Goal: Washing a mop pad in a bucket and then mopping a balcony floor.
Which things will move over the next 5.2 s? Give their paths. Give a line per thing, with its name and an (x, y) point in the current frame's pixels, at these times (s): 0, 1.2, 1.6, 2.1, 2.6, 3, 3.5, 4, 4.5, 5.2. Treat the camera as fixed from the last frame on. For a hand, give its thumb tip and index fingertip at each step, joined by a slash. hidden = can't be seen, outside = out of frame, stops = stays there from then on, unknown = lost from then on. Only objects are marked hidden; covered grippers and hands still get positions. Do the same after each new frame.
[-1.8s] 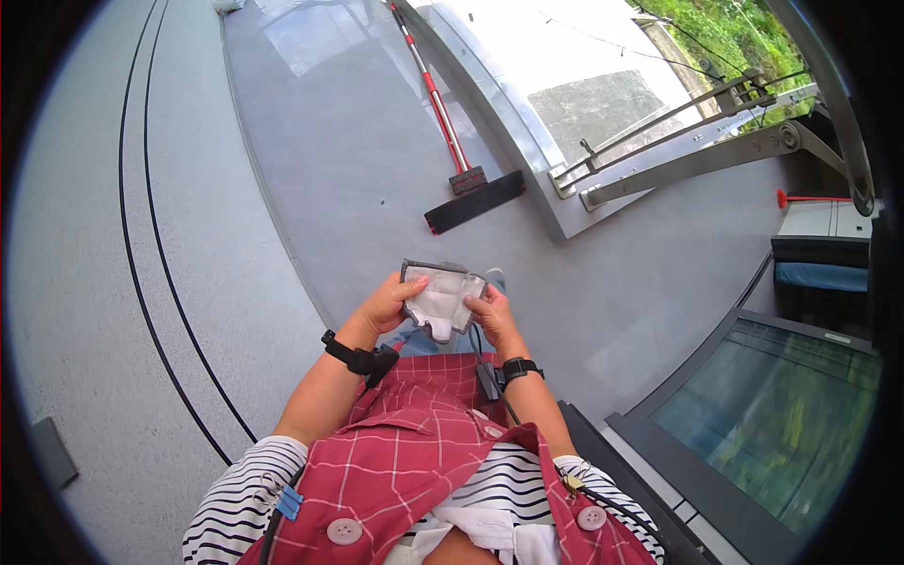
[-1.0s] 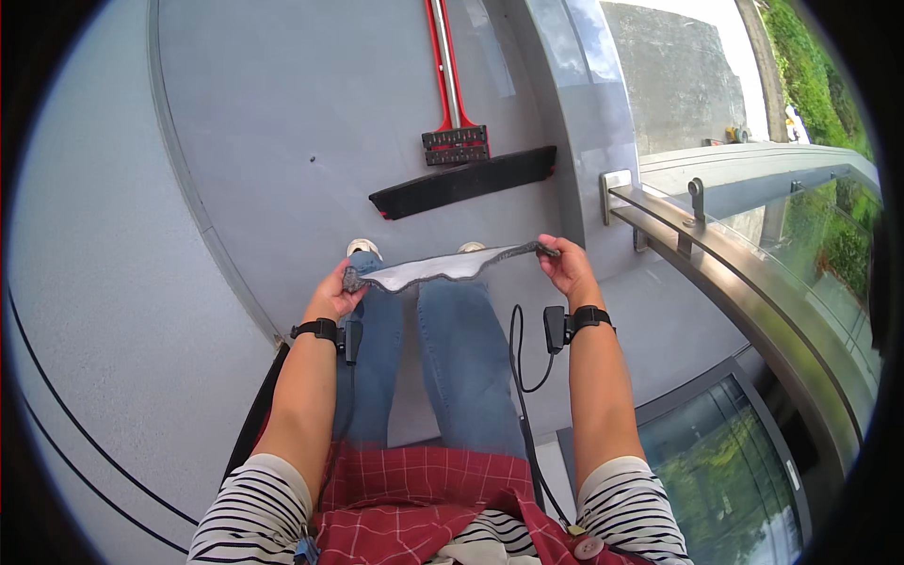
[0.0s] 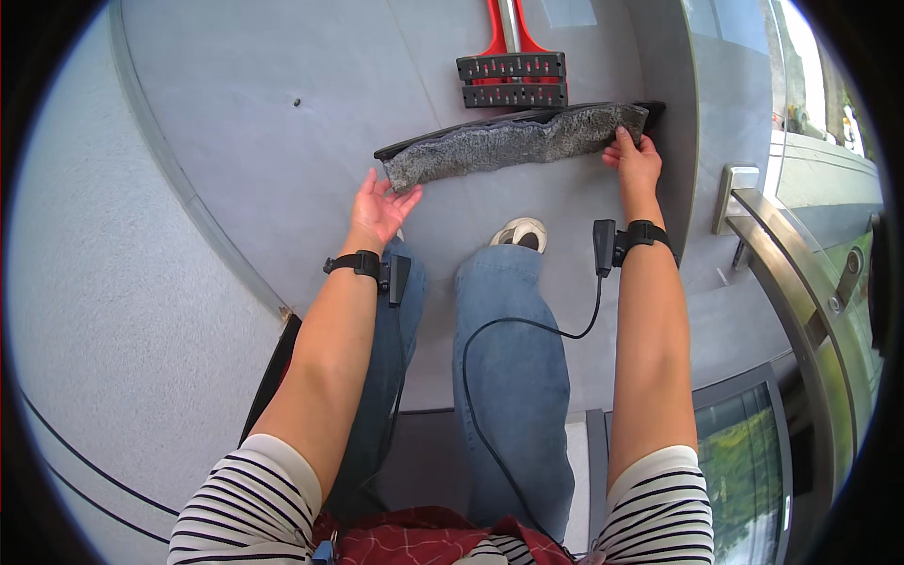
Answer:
grey mop pad: (511, 144) (512, 143) (493, 151) (456, 170) (461, 162) (493, 150) (519, 200) (477, 154) (460, 156) (465, 158)
red flat mop with steel handle: (510, 28) (509, 24) (498, 5) outside (506, 3) (499, 2) (476, 10) (477, 19) (481, 20) (501, 12)
left hand: (380, 172)/(401, 173) (398, 153)/(394, 136) (367, 161)/(361, 154) (356, 165)/(342, 160) (351, 137)/(333, 131) (341, 138)/(318, 131) (325, 143)/(302, 137) (324, 145)/(311, 126) (327, 146)/(315, 127) (349, 156)/(341, 147)
right hand: (616, 129)/(620, 135) (629, 135)/(642, 144) (619, 159)/(639, 158) (552, 141)/(568, 136) (555, 156)/(565, 162) (560, 260)/(578, 244) (653, 242)/(654, 237) (589, 166)/(594, 166) (570, 150)/(577, 158) (534, 139)/(567, 138)

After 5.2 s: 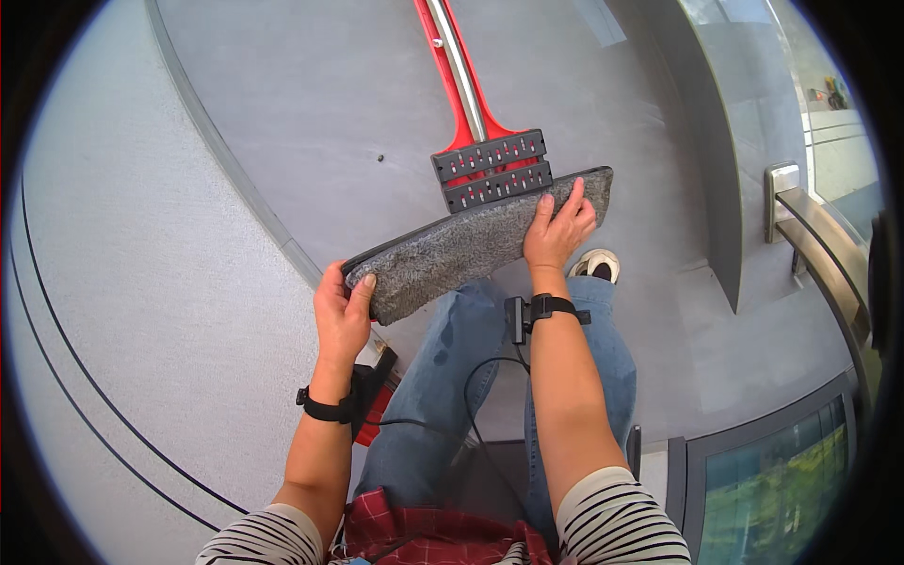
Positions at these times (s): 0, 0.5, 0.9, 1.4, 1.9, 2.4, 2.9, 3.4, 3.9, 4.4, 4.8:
grey mop pad: (473, 243) (461, 244) (467, 246) (468, 247) (475, 250) (414, 310) (325, 390) (262, 435) (187, 430) (115, 416) (176, 504)
red flat mop with steel handle: (462, 82) (455, 84) (452, 81) (438, 71) (440, 55) (420, 88) (279, 84) hidden hidden hidden outside
left hand: (369, 273)/(363, 264) (363, 272)/(357, 261) (368, 270)/(374, 260) (364, 255)/(370, 267) (377, 277)/(380, 274) (369, 347)/(372, 330) (296, 420)/(297, 404) (249, 430)/(243, 419) (156, 391)/(148, 384) (63, 361)/(63, 358) (55, 442)/(64, 457)
right hand: (545, 194)/(582, 180) (585, 179)/(590, 168) (570, 209)/(583, 194) (411, 272)/(424, 251) (418, 284)/(424, 260) (437, 102)/(484, 70) (360, 121)/(372, 105) (82, 279)/(85, 239) unknown

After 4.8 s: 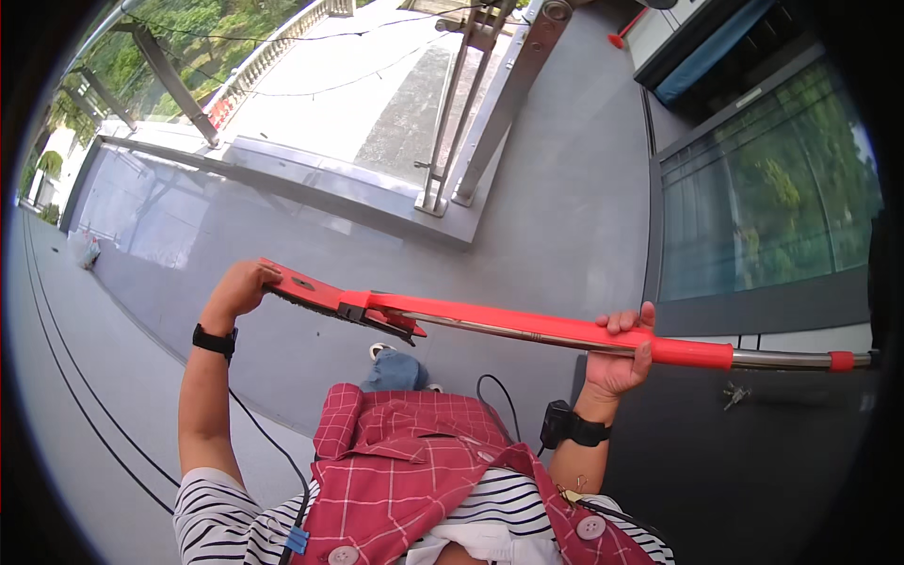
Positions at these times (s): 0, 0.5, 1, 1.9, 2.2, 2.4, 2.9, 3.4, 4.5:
red flat mop with steel handle: (565, 333) (582, 453) (580, 453) (572, 347) (543, 323) (549, 334) (632, 287) (677, 265) (653, 312)
left hand: (266, 282)/(278, 279) (409, 261)/(423, 266) (494, 288)/(500, 293) (482, 193)/(504, 159) (153, 86)/outside (180, 158)/(268, 127) (605, 190)/(564, 206) (696, 239)/(687, 237) (650, 305)/(636, 311)
right hand: (650, 347)/(650, 304) (634, 507)/(646, 480) (573, 471)/(589, 463) (568, 340)/(577, 336) (450, 282)/(466, 283) (456, 290)/(471, 297) (546, 254)/(557, 264) (612, 247)/(620, 250) (585, 292)/(590, 298)

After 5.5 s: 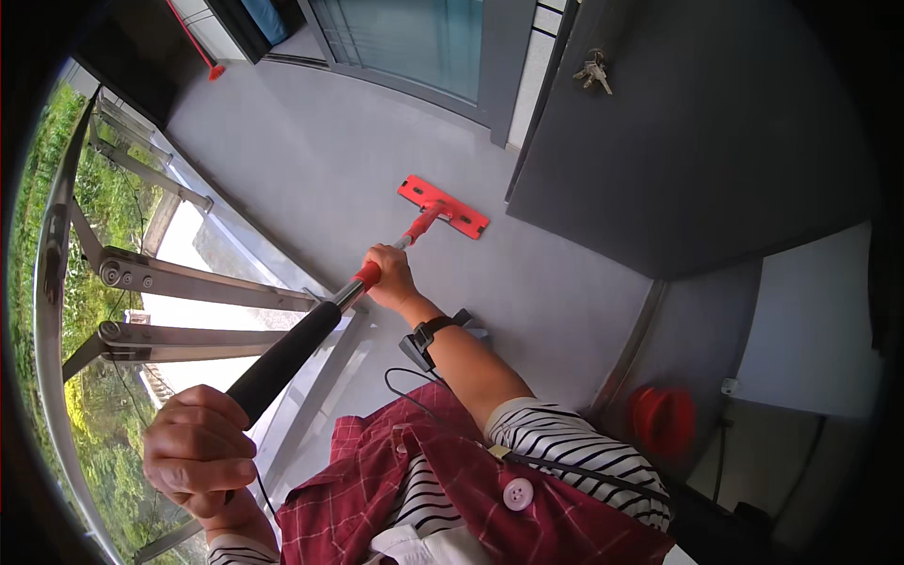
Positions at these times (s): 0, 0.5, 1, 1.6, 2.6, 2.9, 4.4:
red flat mop with steel handle: (403, 244) (379, 342) (501, 315) (635, 272) (469, 434) (502, 476) (609, 351)
right hand: (358, 275)/(367, 270) (354, 364)/(355, 358) (439, 327)/(445, 325) (575, 275)/(580, 275) (436, 431)/(441, 434) (452, 415)/(455, 419) (533, 336)/(537, 339)

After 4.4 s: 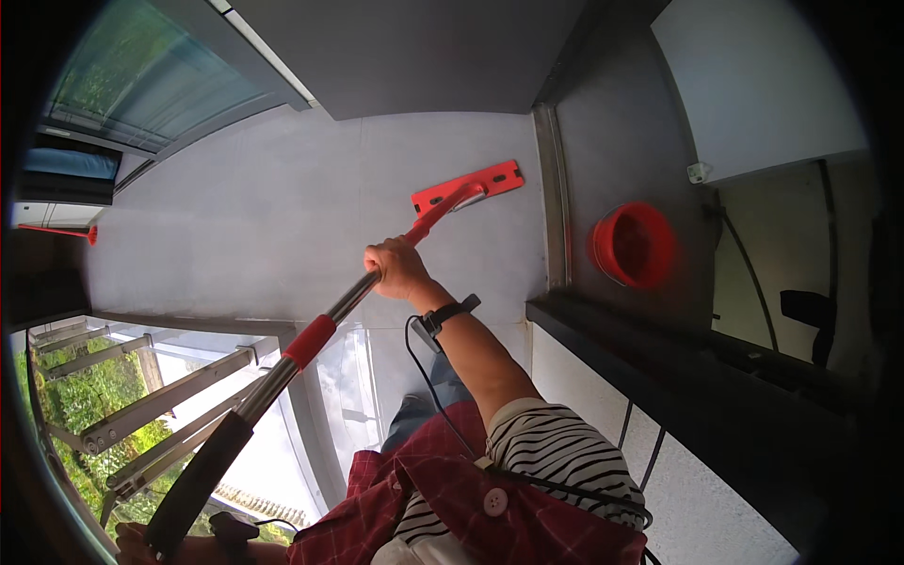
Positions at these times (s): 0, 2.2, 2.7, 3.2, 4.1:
red flat mop with steel handle: (404, 247) (394, 390) (367, 526) (393, 561) (423, 541)
right hand: (376, 268)/(380, 269) (379, 395)/(381, 399) (349, 530)/(351, 533) (375, 488)/(380, 491) (409, 541)/(412, 545)

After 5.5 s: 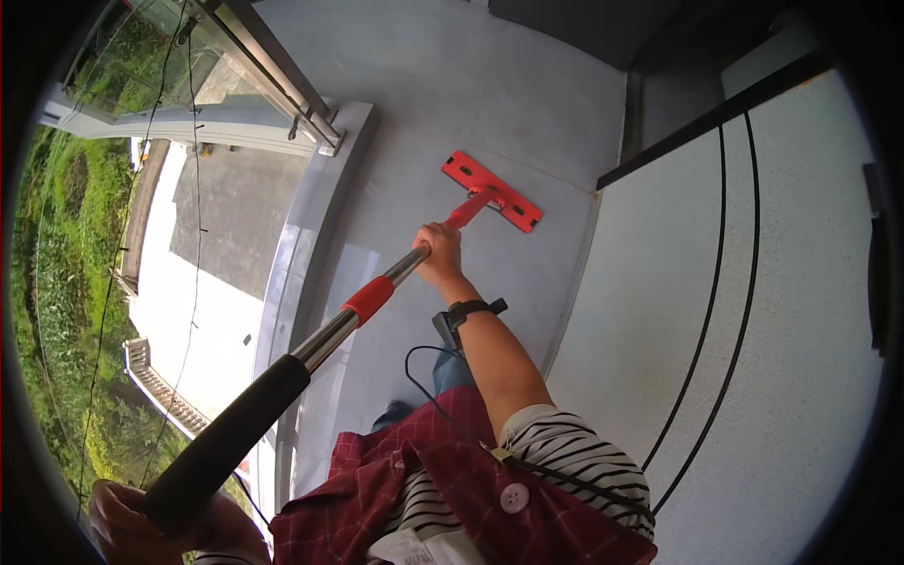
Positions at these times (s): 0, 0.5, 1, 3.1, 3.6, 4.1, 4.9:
red flat mop with steel handle: (435, 240) (315, 440) (374, 366) (442, 540) (369, 543) outside (305, 564)
right hand: (413, 243)/(415, 246) (300, 449)/(301, 449) (357, 378)/(359, 379) (427, 430)/(428, 434) (356, 537)/(357, 543) (340, 545)/(342, 550) (319, 498)/(320, 501)

